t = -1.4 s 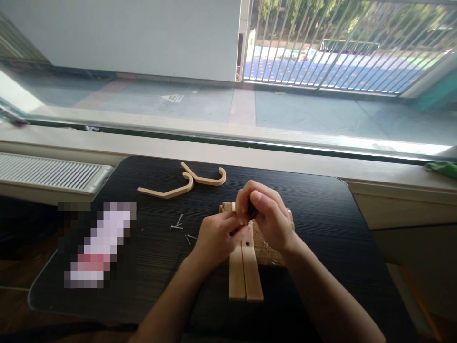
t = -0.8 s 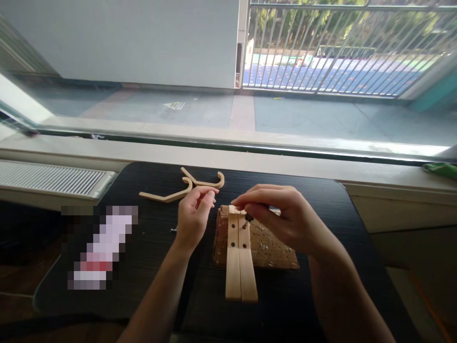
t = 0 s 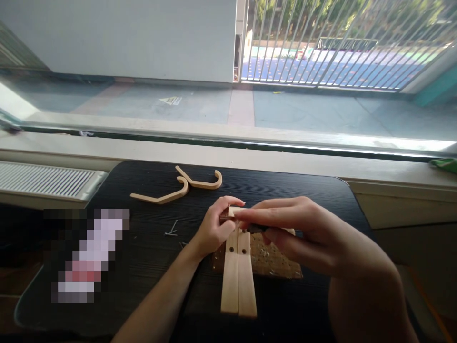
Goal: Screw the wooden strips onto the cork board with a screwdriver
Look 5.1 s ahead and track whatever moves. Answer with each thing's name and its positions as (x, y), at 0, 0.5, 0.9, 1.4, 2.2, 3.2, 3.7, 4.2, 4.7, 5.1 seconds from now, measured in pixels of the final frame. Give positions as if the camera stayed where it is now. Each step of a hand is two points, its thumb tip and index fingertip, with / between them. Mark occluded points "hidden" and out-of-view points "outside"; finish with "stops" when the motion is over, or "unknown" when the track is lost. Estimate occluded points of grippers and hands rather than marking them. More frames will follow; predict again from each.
small black-handled screwdriver: (255, 229) (251, 226) (250, 228) (252, 227) (249, 225) (256, 218) (251, 226) (250, 227) (248, 228) (244, 222)
right hand: (268, 233)/(230, 224) (266, 233)/(227, 221) (259, 240)/(238, 240) (254, 235)/(233, 224) (261, 228)/(231, 213) (253, 224)/(246, 219) (261, 228)/(243, 223) (262, 230)/(252, 232) (258, 231)/(254, 237) (253, 229)/(244, 222)

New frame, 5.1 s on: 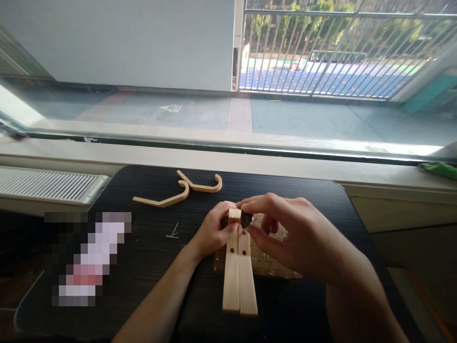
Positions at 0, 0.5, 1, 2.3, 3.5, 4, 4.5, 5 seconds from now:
small black-handled screwdriver: (246, 220) (253, 222) (253, 227) (247, 223) (249, 221) (247, 219) (249, 220) (252, 219)
left hand: (236, 224)/(241, 216) (237, 221)/(243, 215) (237, 222)/(243, 215) (235, 224)/(242, 214) (235, 224)/(242, 216) (237, 223)/(241, 218) (223, 202)/(228, 207) (239, 222)/(240, 207)
right hand: (254, 227)/(245, 220) (266, 223)/(256, 222) (264, 228)/(254, 232) (253, 228)/(246, 229) (248, 225)/(247, 226) (254, 225)/(247, 222) (259, 224)/(249, 221) (257, 224)/(246, 216)

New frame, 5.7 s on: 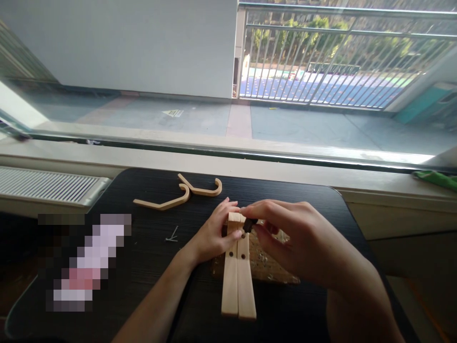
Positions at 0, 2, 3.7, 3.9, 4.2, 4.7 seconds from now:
left hand: (239, 233)/(242, 211) (243, 245)/(241, 206) (246, 246)/(242, 210) stops
right hand: (259, 230)/(243, 224) (253, 219)/(243, 209) (260, 219)/(249, 213) unknown

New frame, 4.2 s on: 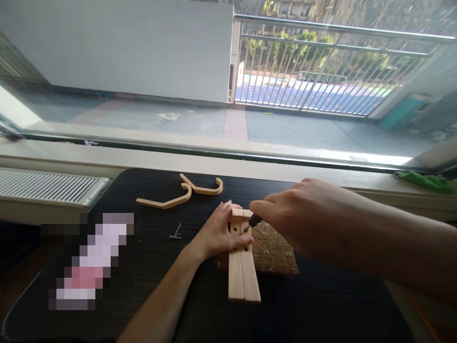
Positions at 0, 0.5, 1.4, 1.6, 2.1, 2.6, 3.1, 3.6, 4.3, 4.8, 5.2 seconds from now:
right hand: (286, 224)/(278, 232) (279, 212)/(279, 222) (275, 213)/(275, 223) (281, 221)/(280, 232) (282, 213)/(276, 221) (278, 216)/(282, 226) (263, 225)/(272, 229) (262, 222)/(255, 219) (258, 223)/(248, 210) (262, 217)/(254, 217) (260, 221)/(247, 209)

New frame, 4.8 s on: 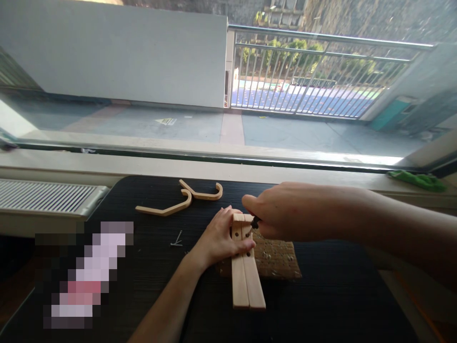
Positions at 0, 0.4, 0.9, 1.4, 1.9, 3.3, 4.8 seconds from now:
small black-handled screwdriver: (255, 223) (253, 222) (253, 226) (253, 223) (253, 223) (254, 225) (248, 235)
right hand: (264, 221)/(256, 221) (262, 225)/(248, 214) (260, 228)/(253, 225) (257, 228)/(250, 220) (261, 223)/(257, 221) (260, 229)/(263, 228) (255, 226)/(267, 236)

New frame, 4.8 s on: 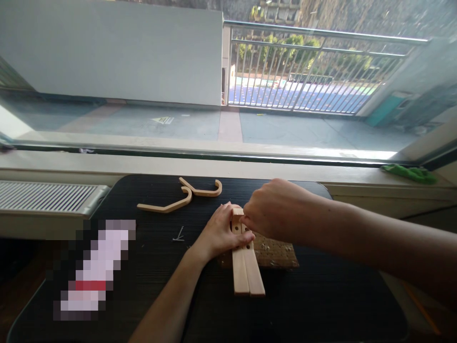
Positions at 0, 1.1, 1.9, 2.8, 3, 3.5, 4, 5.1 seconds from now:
left hand: (249, 237)/(245, 215) (251, 236)/(243, 214) (250, 236)/(244, 217) (250, 237)/(244, 214) (250, 236)/(244, 215) (250, 237)/(245, 214) (250, 239)/(245, 210) (228, 203)/(227, 209)
right hand: (254, 218)/(266, 228) (258, 224)/(243, 225) (253, 227)/(245, 226) (254, 226)/(252, 224) (256, 225)/(259, 226) (253, 226)/(256, 228) (251, 229)/(253, 225) (266, 219)/(252, 226)

